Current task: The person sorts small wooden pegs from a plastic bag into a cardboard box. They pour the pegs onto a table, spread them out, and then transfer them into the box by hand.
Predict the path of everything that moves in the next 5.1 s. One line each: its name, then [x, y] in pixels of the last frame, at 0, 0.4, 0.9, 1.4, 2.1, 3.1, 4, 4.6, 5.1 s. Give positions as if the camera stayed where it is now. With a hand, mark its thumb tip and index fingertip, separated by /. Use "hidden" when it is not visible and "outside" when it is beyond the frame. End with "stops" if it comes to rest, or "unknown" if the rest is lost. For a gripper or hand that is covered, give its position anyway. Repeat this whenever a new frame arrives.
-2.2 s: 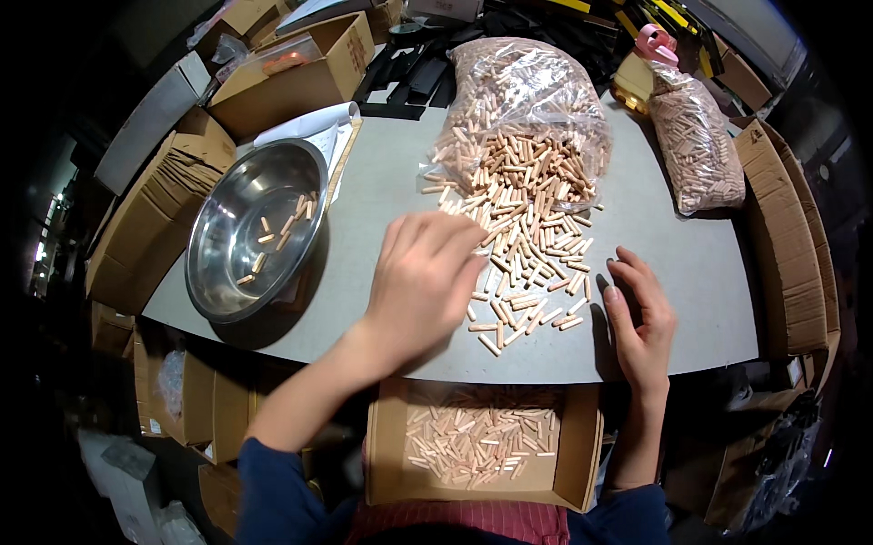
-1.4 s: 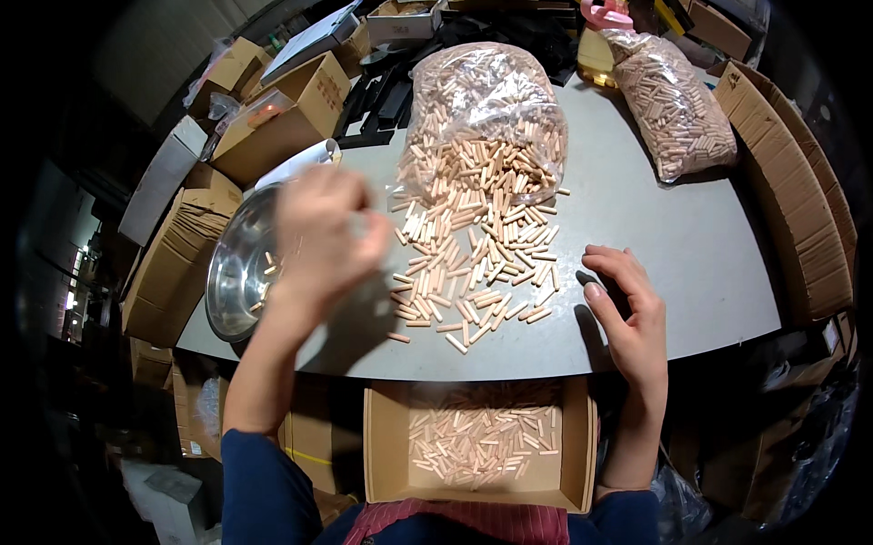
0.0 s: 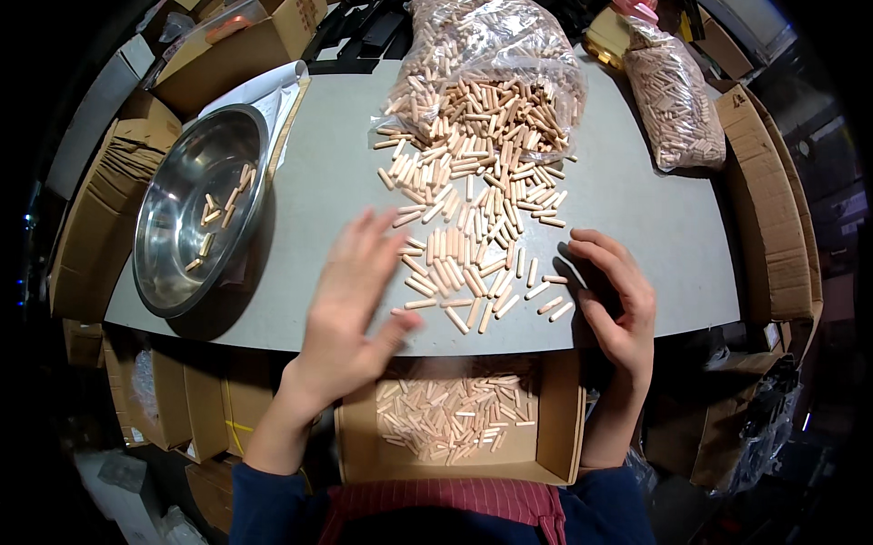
left hand: [418, 319]/[405, 235] [355, 277]/[376, 261] [359, 285]/[385, 257] [361, 288]/[374, 262] [377, 311]/[397, 292] [400, 321]/[412, 280] [451, 387]/[453, 288] [408, 372]/[362, 247] [423, 372]/[390, 238]
right hand: [591, 301]/[574, 251] [564, 358]/[537, 336] [570, 340]/[528, 296] [565, 306]/[541, 274] [548, 313]/[522, 284] [556, 319]/[533, 287] [514, 340]/[487, 292] [551, 310]/[515, 267] [566, 304]/[542, 268]

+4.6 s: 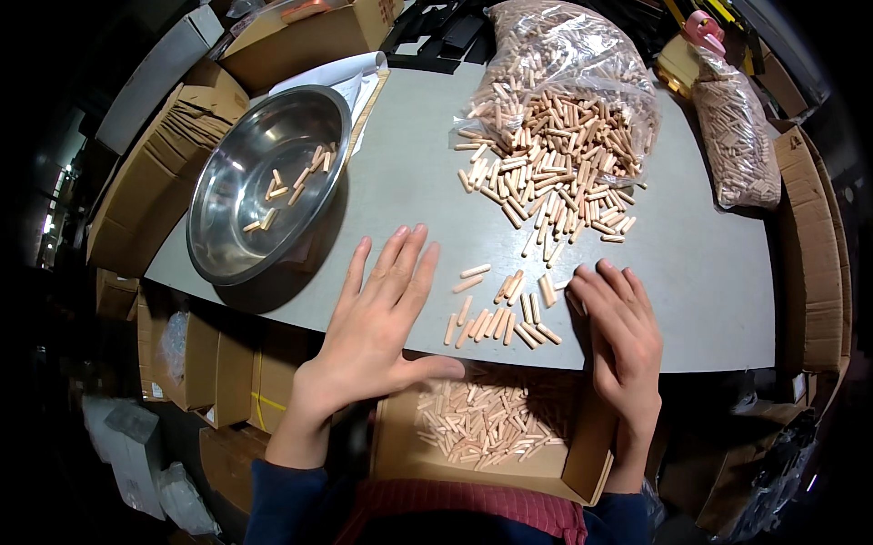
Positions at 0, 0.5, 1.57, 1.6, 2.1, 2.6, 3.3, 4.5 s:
left hand: [458, 373]/[432, 244] [474, 375]/[461, 239] [450, 277]/[455, 253] [450, 277]/[455, 253] [496, 333]/[542, 286] [520, 260]/[548, 221] [540, 337]/[569, 257] [399, 245]/[422, 215]
right hand: [605, 330]/[578, 284] [619, 327]/[603, 289] [623, 319]/[622, 277] [623, 320]/[622, 277] [615, 323]/[609, 284] [607, 347]/[591, 311] [610, 318]/[614, 273] [631, 318]/[623, 279]

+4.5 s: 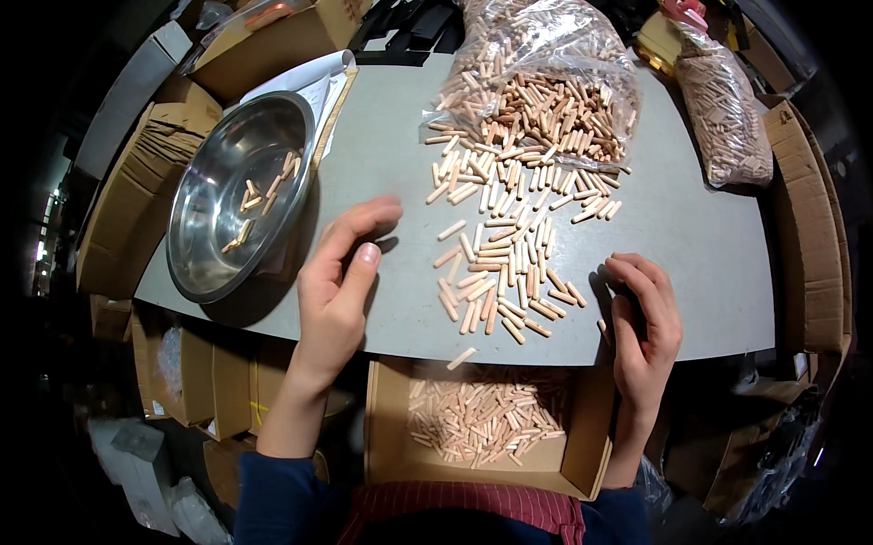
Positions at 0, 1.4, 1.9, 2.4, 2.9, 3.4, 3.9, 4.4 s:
small wooden peg: hidden hidden hidden [522, 253] [519, 249] [517, 246] [312, 129] [235, 257]
left hand: [373, 248]/[396, 215] [471, 263]/[489, 240] [516, 263]/[522, 233] [510, 263]/[519, 241] [502, 223]/[504, 226] [501, 237]/[510, 225] [312, 154]/[353, 117] [455, 282]/[451, 209]
right hand: [623, 308]/[612, 268] [587, 316]/[567, 278] [596, 308]/[591, 280] [599, 308]/[595, 286] [607, 307]/[603, 282] [608, 308]/[604, 284] [611, 305]/[605, 281] [572, 315]/[569, 249]

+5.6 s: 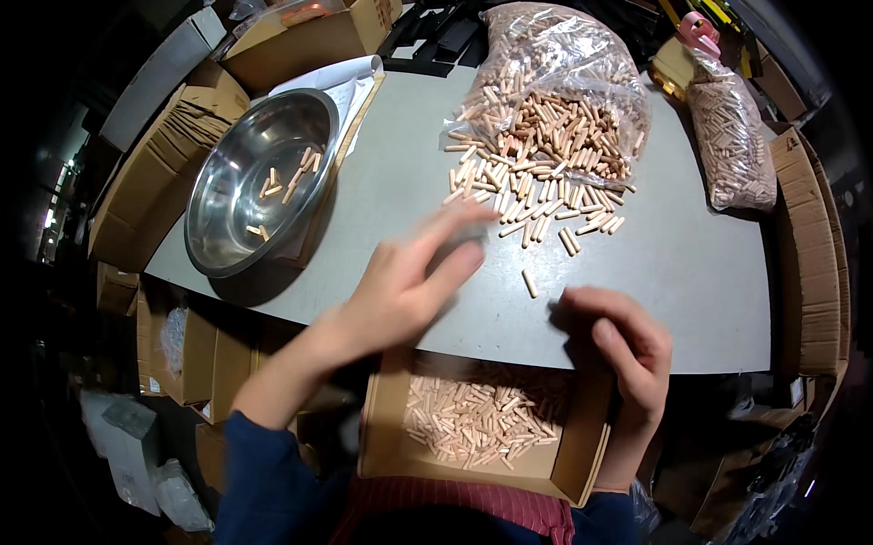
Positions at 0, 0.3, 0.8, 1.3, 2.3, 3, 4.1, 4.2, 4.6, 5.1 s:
left hand: [481, 257]/[494, 210] [544, 235]/[528, 157] [518, 374]/[542, 271] [484, 350]/[470, 217] [430, 241]/[472, 214] [436, 259]/[462, 210] [268, 221]/[263, 210] [227, 207]/[205, 178] [464, 353]/[425, 228] [533, 406]/[587, 280]
right hand: [599, 334]/[579, 300] [618, 298]/[612, 261] [581, 319]/[585, 259] [644, 297]/[630, 261] [585, 315]/[583, 255] [649, 297]/[630, 264] [630, 301]/[625, 265] [635, 299]/[632, 261] [652, 290]/[648, 249] [652, 286]/[647, 246]

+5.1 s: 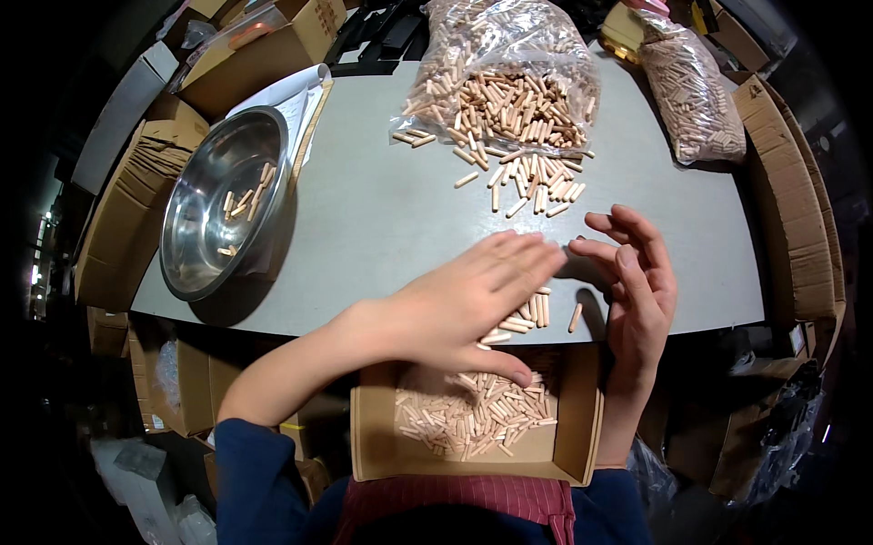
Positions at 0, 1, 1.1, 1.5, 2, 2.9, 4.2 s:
small wooden peg: hidden hidden hidden [493, 329] [493, 325] [210, 205] [254, 241]
left hand: [519, 386]/[556, 251] [510, 328]/[523, 239] [501, 330]/[515, 240] [467, 327]/[465, 273] [484, 337]/[479, 312] [339, 265]/[348, 244] [493, 181]/[458, 120]
right hand: [624, 249]/[614, 209] [617, 258]/[610, 217] [615, 258]/[609, 218] [617, 260]/[609, 220] [618, 262]/[608, 224] [485, 350]/[459, 293] [550, 172]/[546, 157]

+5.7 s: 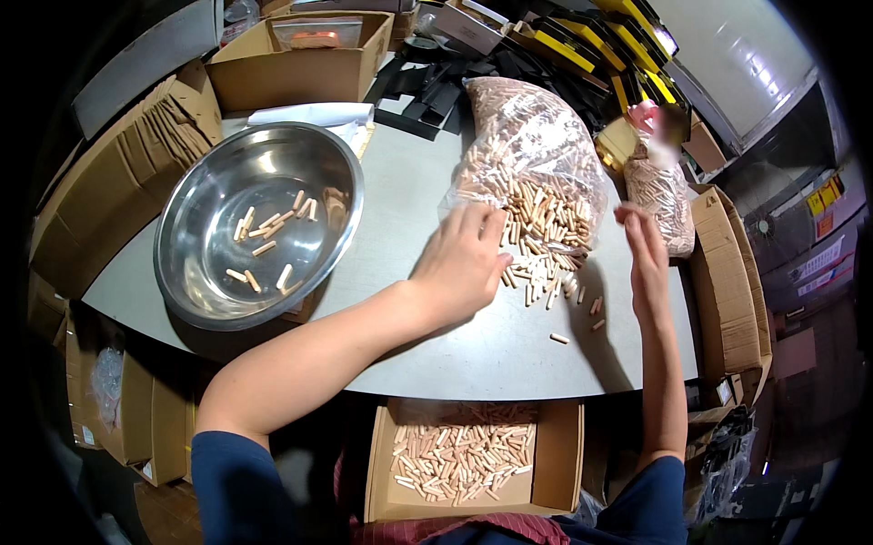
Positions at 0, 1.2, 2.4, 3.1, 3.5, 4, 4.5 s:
left hand: [502, 263]/[498, 213] [485, 391]/[484, 298] [499, 393]/[497, 314] [434, 334]/[448, 329] [441, 342]/[453, 329] [501, 401]/[508, 384] [498, 409]/[503, 404]
right hand: [620, 221]/[611, 206] [559, 306]/[533, 282] [536, 355]/[532, 330] [527, 383]/[520, 352] [532, 393]/[527, 387] [526, 415]/[529, 382] [511, 425]/[517, 384]

